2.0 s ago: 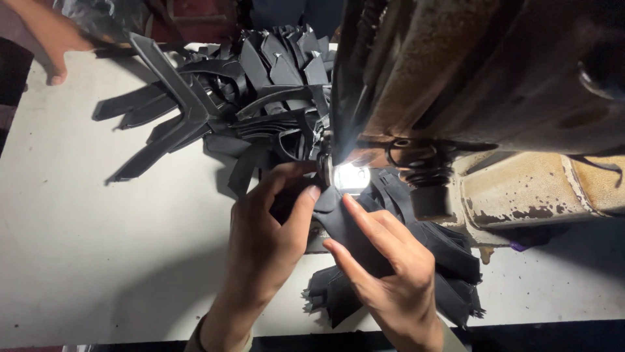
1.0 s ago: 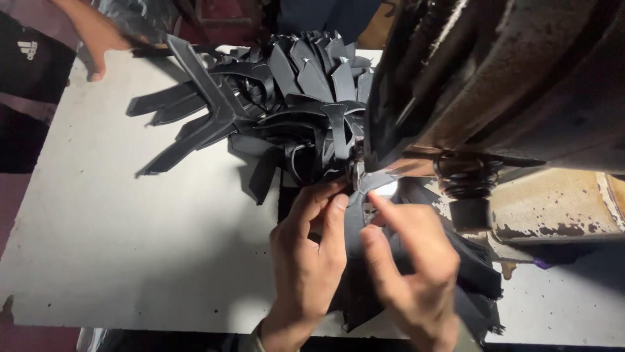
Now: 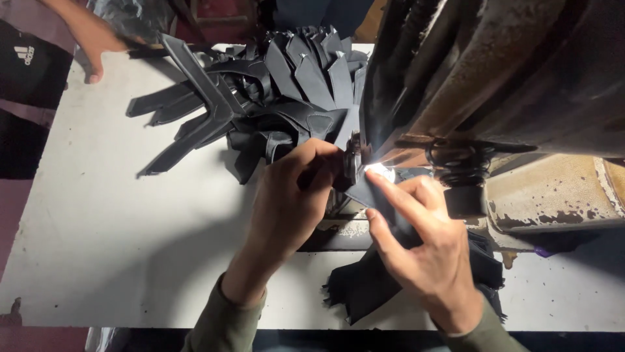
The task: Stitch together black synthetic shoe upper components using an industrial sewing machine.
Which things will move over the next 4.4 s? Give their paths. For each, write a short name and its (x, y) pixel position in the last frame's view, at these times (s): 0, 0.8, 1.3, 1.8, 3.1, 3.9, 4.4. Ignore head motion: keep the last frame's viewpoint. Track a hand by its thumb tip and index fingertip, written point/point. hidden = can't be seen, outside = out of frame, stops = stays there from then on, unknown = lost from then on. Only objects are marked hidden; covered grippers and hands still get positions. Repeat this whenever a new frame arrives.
black Y-shaped shoe upper piece: (359, 186) (322, 148) (323, 144) (320, 139) hidden hidden hidden
black Y-shaped shoe upper piece: hidden hidden hidden (426, 249) (351, 239) (357, 190) (356, 175)
left hand: (325, 174)/(342, 164) (341, 210)/(334, 192) (386, 271)/(361, 228) (399, 270)/(365, 215) (341, 230)/(332, 198) (332, 167)/(347, 143) (328, 180)/(338, 164)
right hand: (369, 218)/(372, 172) (372, 235)/(353, 197) (390, 241)/(355, 195) (427, 284)/(440, 224) (362, 286)/(371, 234) (352, 221)/(371, 176) (369, 197)/(369, 159)

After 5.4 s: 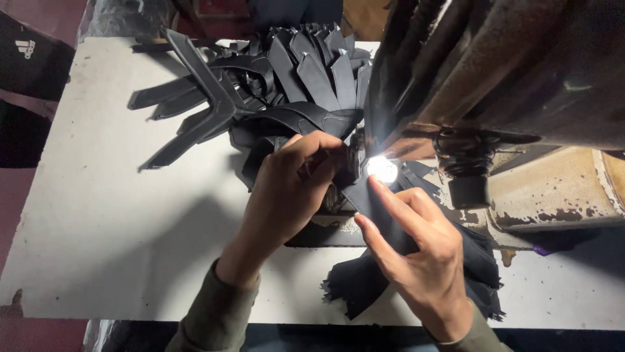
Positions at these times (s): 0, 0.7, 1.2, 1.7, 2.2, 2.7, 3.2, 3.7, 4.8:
black Y-shaped shoe upper piece: (359, 186) (333, 155) (328, 135) (322, 125) hidden hidden hidden hidden hidden
black Y-shaped shoe upper piece: hidden hidden hidden (421, 225) (386, 274) (357, 259) (351, 225) (353, 191) (348, 187)
left hand: (335, 167)/(345, 157) (348, 201)/(346, 179) (359, 222)/(350, 192) (392, 256)/(376, 211) (385, 252)/(388, 226) (352, 208)/(346, 183) (337, 224)/(337, 195) (336, 182)/(341, 165) (310, 172)/(312, 199)
right hand: (359, 223)/(371, 178) (390, 189)/(389, 166) (394, 236)/(361, 187) (418, 254)/(435, 202) (391, 314)/(397, 266) (360, 299)/(369, 251) (361, 271)/(373, 219) (359, 238)/(393, 175) (381, 242)/(395, 182)

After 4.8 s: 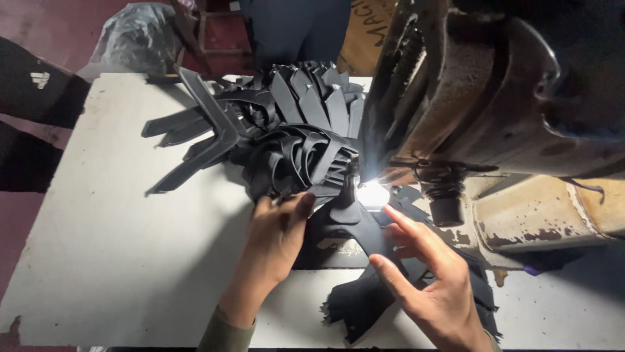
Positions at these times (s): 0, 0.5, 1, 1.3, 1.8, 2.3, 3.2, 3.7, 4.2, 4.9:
black Y-shaped shoe upper piece: (344, 215) (345, 218) (349, 215) (349, 215) (356, 217) (363, 210) (350, 217) (351, 189) (323, 180) (323, 153)
left hand: (310, 202)/(311, 227) (320, 203)/(340, 199) (292, 214)/(323, 207) (323, 208)/(325, 201) (342, 204)/(344, 187) (335, 201)/(348, 184) (330, 197)/(338, 181) (339, 205)/(345, 200) (350, 215)/(342, 193) (397, 283)/(381, 228)
right hand: (374, 266)/(385, 211) (371, 264)/(389, 211) (370, 318)/(361, 325) (385, 332)/(373, 331) (356, 257)/(369, 209) (362, 241)/(371, 195) (372, 252)/(363, 214) (385, 218)/(381, 191) (374, 247)/(361, 206) (402, 272)/(413, 213)

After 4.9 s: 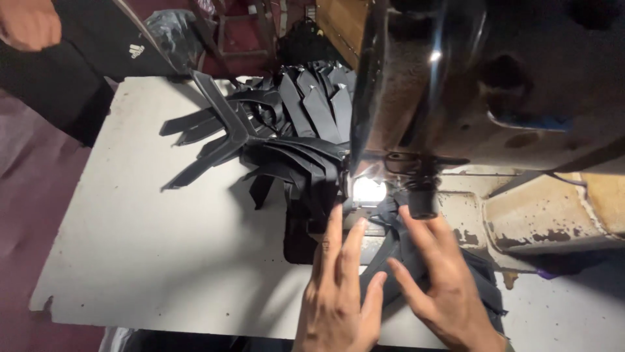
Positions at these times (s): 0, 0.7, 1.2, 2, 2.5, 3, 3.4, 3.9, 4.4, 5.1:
black Y-shaped shoe upper piece: hidden (444, 268) (444, 273) (381, 301) (338, 277) (335, 268) (331, 263) (338, 261) (330, 246) (344, 209)
stack of black shoe upper pieces: (410, 259) (440, 271) (439, 278) (387, 259) stops
left hand: (383, 282)/(365, 226) (403, 306)/(400, 247) (431, 303)/(396, 251) (355, 257)/(363, 235) (334, 231)/(333, 210) (332, 219)/(327, 204) (327, 241)/(318, 215) (332, 259)/(329, 232) (325, 249)/(326, 224) (328, 203)/(336, 184)
right hand: (392, 272)/(403, 213) (452, 297)/(455, 243) (429, 297)/(456, 240) (392, 332)/(403, 292) (340, 318)/(357, 278) (339, 300)/(349, 258) (349, 297)/(347, 256) (360, 313)/(367, 266) (351, 293)/(359, 248) (340, 251)/(359, 211)

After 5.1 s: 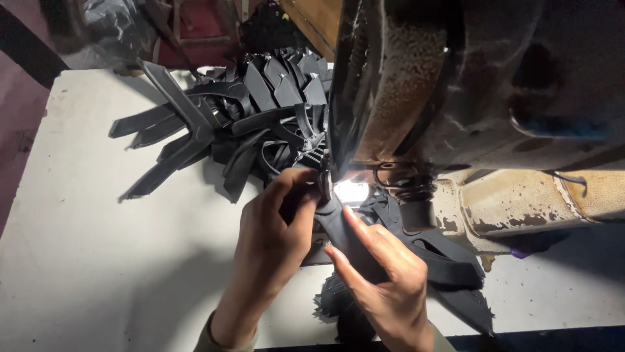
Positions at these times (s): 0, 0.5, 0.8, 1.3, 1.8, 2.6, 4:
black Y-shaped shoe upper piece: (331, 212) (329, 202) (320, 207) (317, 206) (325, 202) (286, 186) (275, 146)
left hand: (311, 203)/(317, 182) (303, 204)/(310, 192) (303, 215)/(302, 199) (290, 198)/(302, 174) (292, 199)/(306, 185) (317, 227)/(309, 206) (324, 252)/(315, 205)
right hand: (329, 254)/(345, 209) (346, 224)/(341, 186) (328, 251)/(333, 204) (332, 256)/(324, 209) (341, 231)/(335, 190) (377, 228)/(378, 195) (333, 330)/(347, 289)

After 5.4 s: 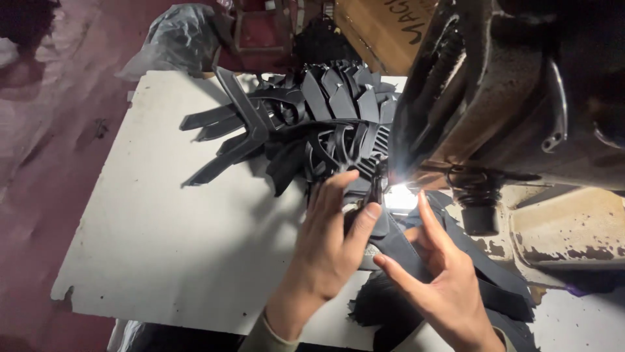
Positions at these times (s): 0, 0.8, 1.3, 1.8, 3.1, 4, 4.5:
black Y-shaped shoe upper piece: (381, 229) (380, 221) (390, 209) (391, 201) (395, 192) (357, 159) (346, 143)
black Y-shaped shoe upper piece: (452, 265) (452, 265) (452, 265) (452, 265) (452, 265) (452, 265) (449, 288)
left hand: (372, 213)/(357, 179) (364, 212)/(369, 193) (367, 196)/(377, 179) (367, 196)/(371, 185) (365, 192)/(379, 184) (382, 215)/(377, 190) (425, 280)/(411, 247)
right hand: (382, 272)/(418, 197) (382, 270)/(400, 219) (381, 249)/(402, 204) (401, 225)/(405, 185) (406, 230)/(409, 186) (453, 288)/(452, 240) (457, 324)/(466, 282)

